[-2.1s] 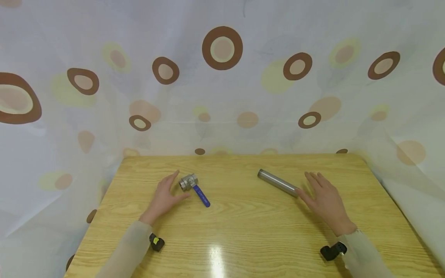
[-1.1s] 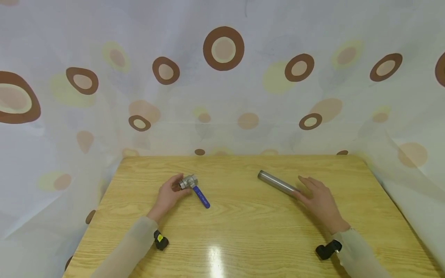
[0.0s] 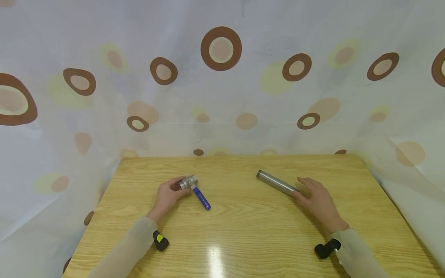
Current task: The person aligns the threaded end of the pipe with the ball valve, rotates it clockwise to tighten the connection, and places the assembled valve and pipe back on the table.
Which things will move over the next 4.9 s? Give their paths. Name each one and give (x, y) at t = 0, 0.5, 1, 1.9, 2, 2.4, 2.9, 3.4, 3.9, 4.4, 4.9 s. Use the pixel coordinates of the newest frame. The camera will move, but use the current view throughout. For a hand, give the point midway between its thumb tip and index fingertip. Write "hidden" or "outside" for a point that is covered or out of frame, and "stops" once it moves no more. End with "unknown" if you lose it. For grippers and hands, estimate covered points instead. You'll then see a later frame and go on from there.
metal ball valve with blue handle: (189, 183) (190, 183) (192, 185) (198, 187) (198, 188) (200, 189) (200, 188) (200, 188) (201, 188) (204, 187) (206, 187)
left hand: (195, 182) (195, 182) (197, 185) (203, 186) (203, 186) (205, 188) (205, 187) (205, 186) (206, 186) (210, 185) (212, 185)
right hand: (297, 185) (295, 185) (292, 184) (287, 185) (286, 185) (288, 185) (287, 183) (290, 181) (292, 181) (295, 182) (296, 182)

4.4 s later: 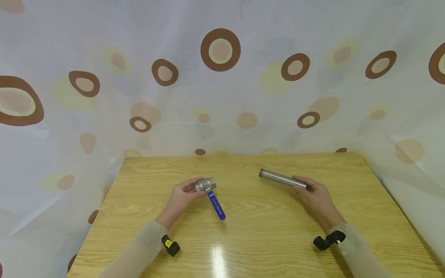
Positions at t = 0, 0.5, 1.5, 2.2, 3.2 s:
metal ball valve with blue handle: (206, 185) (208, 185) (216, 186) (223, 184) (228, 185)
threaded steel pipe: (284, 180) (284, 180) (277, 185) (272, 185) (266, 186)
left hand: (211, 183) (213, 184) (220, 185) (227, 182) (232, 182)
right hand: (295, 180) (296, 180) (293, 183) (287, 183) (283, 184)

